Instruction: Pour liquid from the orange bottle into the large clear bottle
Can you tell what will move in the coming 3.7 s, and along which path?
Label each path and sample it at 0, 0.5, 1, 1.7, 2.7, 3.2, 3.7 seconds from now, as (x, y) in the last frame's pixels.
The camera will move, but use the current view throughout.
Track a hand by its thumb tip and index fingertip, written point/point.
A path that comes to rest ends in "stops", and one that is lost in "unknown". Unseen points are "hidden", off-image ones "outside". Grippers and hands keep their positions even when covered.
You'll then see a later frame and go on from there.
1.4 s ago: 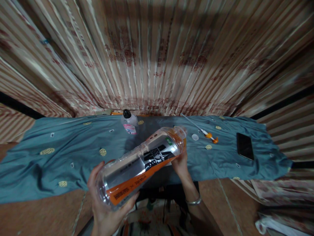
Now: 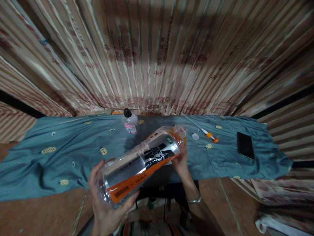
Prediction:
large clear plastic bottle: (140, 163) (140, 163) (139, 163) (141, 152) (143, 149) (147, 151) (139, 150)
left hand: (134, 185)/(100, 160) (136, 184)/(104, 161) (136, 184)/(101, 159) (131, 173)/(119, 155) (126, 166)/(135, 153) (132, 170)/(136, 157) (124, 169)/(127, 156)

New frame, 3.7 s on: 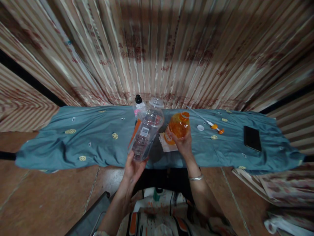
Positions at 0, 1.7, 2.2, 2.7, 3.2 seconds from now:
large clear plastic bottle: (147, 131) hidden (139, 128) stops
right hand: (168, 131)/(180, 123) (167, 132)/(177, 124) (170, 135)/(173, 124) (175, 138)/(178, 121) (207, 126)/(211, 123)

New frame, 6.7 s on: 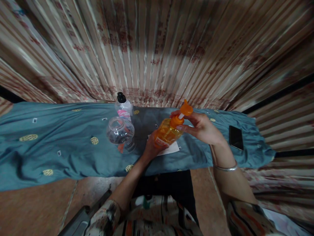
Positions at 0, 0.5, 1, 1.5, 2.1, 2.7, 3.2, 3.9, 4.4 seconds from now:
right hand: (170, 130)/(169, 121) (171, 130)/(170, 122) (172, 132)/(170, 125) (168, 129)/(169, 120) (166, 127)/(175, 116) (169, 128)/(171, 113) (168, 128)/(172, 114) (166, 124)/(172, 114) (167, 123)/(169, 117)

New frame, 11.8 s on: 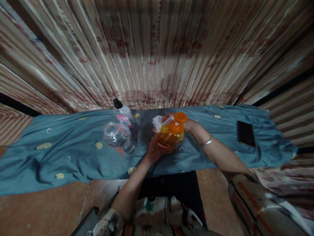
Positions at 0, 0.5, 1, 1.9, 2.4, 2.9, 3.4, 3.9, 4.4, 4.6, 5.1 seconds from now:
orange bottle: (170, 136) (170, 135) (169, 134) (158, 133) (174, 136) (189, 133) (207, 107) (206, 108) stops
orange pump with tube: (177, 126) (176, 124) (175, 123) (160, 120) (184, 126) (205, 126) (230, 91) (222, 93) (223, 95) stops
white cloth: hidden (182, 134) (175, 145) (167, 149) (153, 144) (161, 145) (167, 147) stops

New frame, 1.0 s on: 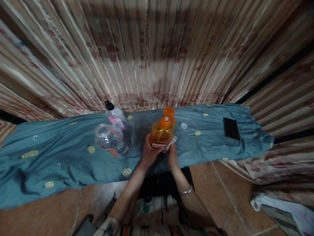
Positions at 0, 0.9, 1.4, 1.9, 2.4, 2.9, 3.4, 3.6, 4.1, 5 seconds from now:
orange bottle: (162, 133) (151, 133) (166, 135) (180, 131) (195, 106) (195, 108) stops
orange pump with tube: (165, 122) (150, 119) (173, 124) (191, 122) (211, 90) (207, 93) (207, 95) stops
white cloth: (168, 144) (161, 149) (147, 144) (155, 146) (161, 147) stops
left hand: (159, 138)/(156, 133) (160, 145)/(147, 134) (162, 140)/(158, 133) unknown
right hand: (169, 141)/(160, 139) (167, 139)/(168, 132) (152, 145)/(174, 127) (163, 139)/(180, 130) (183, 108)/(197, 103) (184, 109)/(198, 105) (185, 114)/(201, 104) (188, 119)/(207, 111) (161, 140)/(170, 128) (152, 148)/(156, 136)

